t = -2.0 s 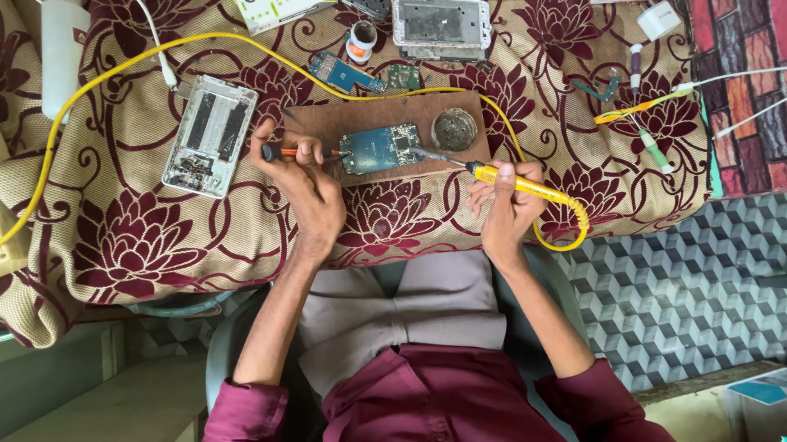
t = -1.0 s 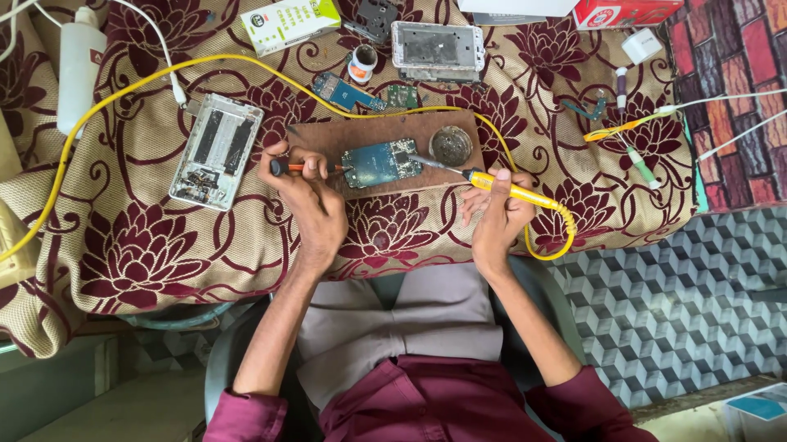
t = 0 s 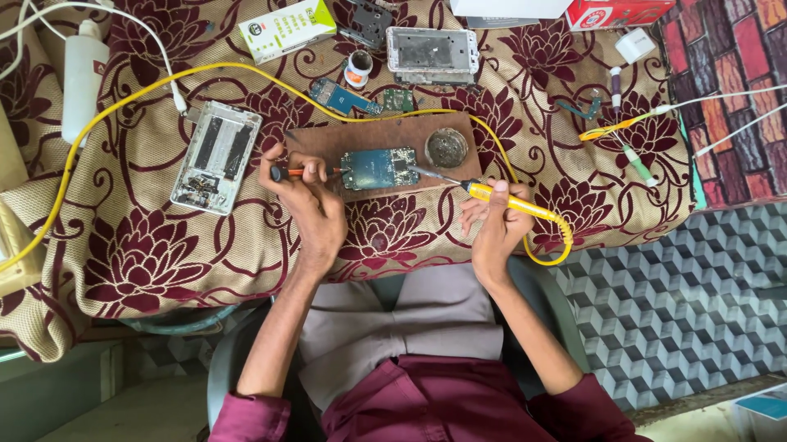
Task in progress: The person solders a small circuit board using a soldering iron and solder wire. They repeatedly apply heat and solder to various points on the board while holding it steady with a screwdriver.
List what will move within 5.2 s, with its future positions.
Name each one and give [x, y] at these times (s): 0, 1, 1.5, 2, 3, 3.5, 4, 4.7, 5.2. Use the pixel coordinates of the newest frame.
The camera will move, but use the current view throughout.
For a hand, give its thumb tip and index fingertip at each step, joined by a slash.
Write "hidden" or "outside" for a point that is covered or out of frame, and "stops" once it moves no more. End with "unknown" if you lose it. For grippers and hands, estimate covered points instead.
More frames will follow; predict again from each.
yellow soldering iron: [499, 198] [495, 201] [492, 187] [499, 175] [519, 165] [510, 183] [506, 183] [502, 188] [502, 189]
left hand: [307, 168]/[285, 146] [305, 168]/[289, 147] [304, 172]/[293, 156] [305, 172]/[294, 159] [308, 183]/[286, 152] [304, 169]/[275, 141] [304, 164]/[277, 138] [308, 159]/[270, 136] [306, 159]/[268, 137]
right hand: [502, 186]/[489, 186] [491, 187]/[484, 194] [481, 173]/[479, 186] [499, 161]/[488, 174] [530, 150]/[507, 166] [519, 172]/[506, 181] [513, 173]/[502, 179] [503, 177]/[505, 188] [503, 180]/[499, 188]

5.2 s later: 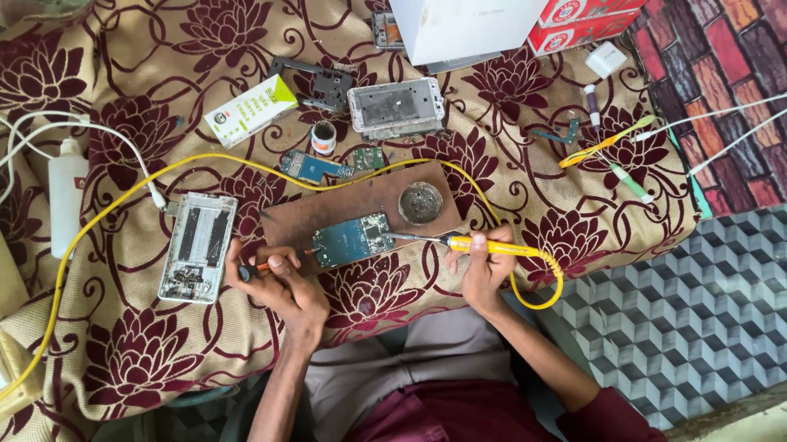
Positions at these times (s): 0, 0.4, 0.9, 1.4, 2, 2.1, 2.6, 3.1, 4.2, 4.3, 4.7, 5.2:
yellow soldering iron: [480, 246] [477, 245] [477, 245] [501, 220] [528, 204] [520, 212] [512, 220] [490, 187] [503, 197] [509, 197] [502, 204] [482, 220]
round metal flux tin: [421, 203] [421, 203] [421, 203] [421, 203] [421, 203] [421, 203] [421, 203] [410, 201] [425, 184] stops
left hand: [272, 258]/[234, 243] [276, 255]/[239, 239] [266, 255]/[230, 237] [266, 261]/[229, 244] [269, 254]/[237, 235] [268, 248]/[236, 230] [272, 255]/[244, 237] stops
right hand: [478, 238]/[478, 243] [475, 240]/[475, 241] [472, 240]/[475, 242] [520, 205]/[497, 220] [528, 198]/[526, 195] [517, 206]/[521, 198] [506, 216]/[512, 215] [476, 184]/[476, 187] [496, 190]/[499, 195] [504, 189]/[504, 194] [496, 197]/[500, 200] [492, 212]/[479, 215]

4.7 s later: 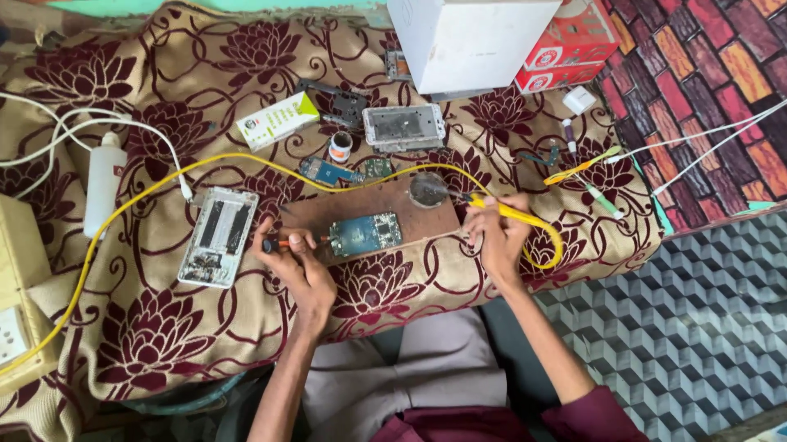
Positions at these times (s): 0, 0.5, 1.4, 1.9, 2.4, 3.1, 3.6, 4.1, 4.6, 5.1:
yellow soldering iron: [497, 207] [480, 221] [483, 233] [477, 227] [467, 201] [461, 196] [469, 213] [462, 204] [470, 220] [481, 212]
right hand: [491, 201]/[494, 205] [488, 213]/[477, 218] [487, 223]/[480, 231] [479, 213]/[479, 227] [462, 190]/[466, 206] [451, 185]/[460, 200] [457, 201]/[466, 218] [450, 196]/[454, 209] [467, 206]/[467, 223] [481, 199]/[477, 220]

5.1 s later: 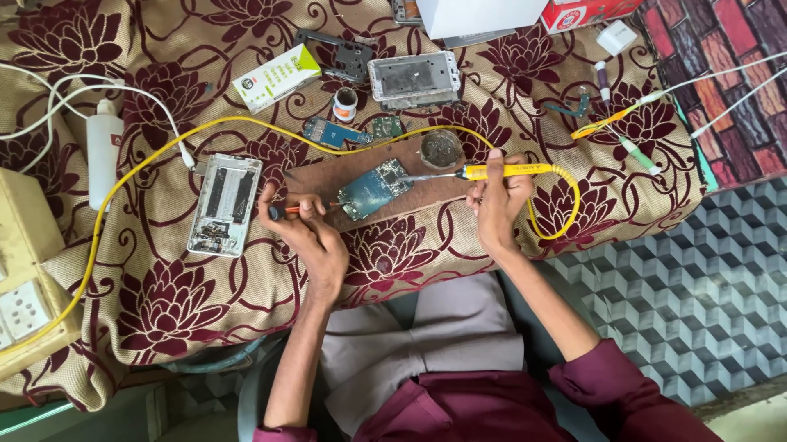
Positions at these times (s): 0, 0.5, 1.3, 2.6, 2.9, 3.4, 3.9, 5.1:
yellow soldering iron: [494, 171] [486, 158] [486, 151] [490, 180] [504, 179] [501, 185] [501, 189] [497, 192]
right hand: [494, 156]/[489, 179] [477, 145]/[484, 164] [475, 142]/[480, 161] [481, 170]/[484, 188] [502, 162]/[489, 174] [511, 174]/[493, 183] [509, 180]/[491, 188] [505, 181]/[494, 191]

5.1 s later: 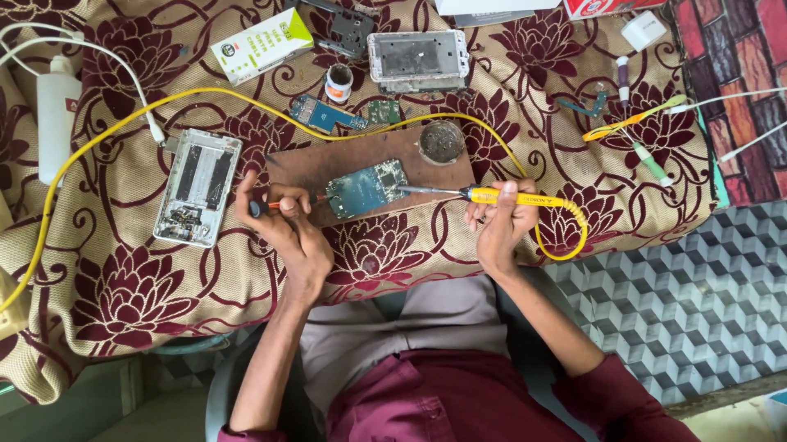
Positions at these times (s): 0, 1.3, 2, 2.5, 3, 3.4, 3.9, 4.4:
yellow soldering iron: [500, 196] [500, 203] [496, 170] [500, 177] [495, 172] [497, 170] [497, 172] [499, 179]
right hand: [511, 187]/[496, 195] [513, 192]/[498, 197] [494, 150]/[493, 172] [496, 163]/[497, 175] [497, 164]/[498, 165] [498, 159]/[502, 166] [496, 164]/[503, 175] [499, 163]/[507, 183]

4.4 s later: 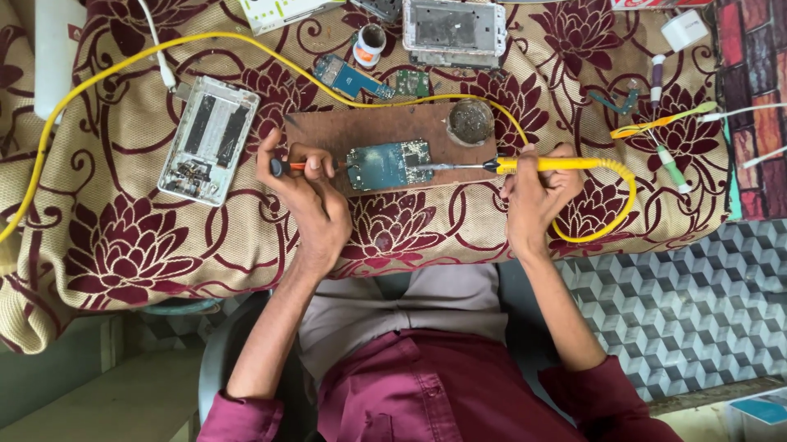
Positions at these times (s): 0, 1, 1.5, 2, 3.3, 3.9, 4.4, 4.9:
yellow soldering iron: [526, 165] [514, 168] [523, 178] [529, 178] [518, 179] stops
orange and black screwdriver: [294, 166] [307, 173] [289, 162] [292, 164] [312, 177] [322, 183] stops
left hand: [305, 159]/[282, 133] [319, 162]/[290, 144] [301, 153]/[269, 130] [305, 155]/[275, 129] [324, 173]/[308, 145] [327, 180]/[315, 158] [326, 179]/[312, 151] [329, 171]/[309, 147]
right hand: [528, 148]/[535, 170] [517, 158]/[508, 176] [527, 166]/[520, 182] [538, 169]/[527, 178] [519, 169]/[525, 180] stops

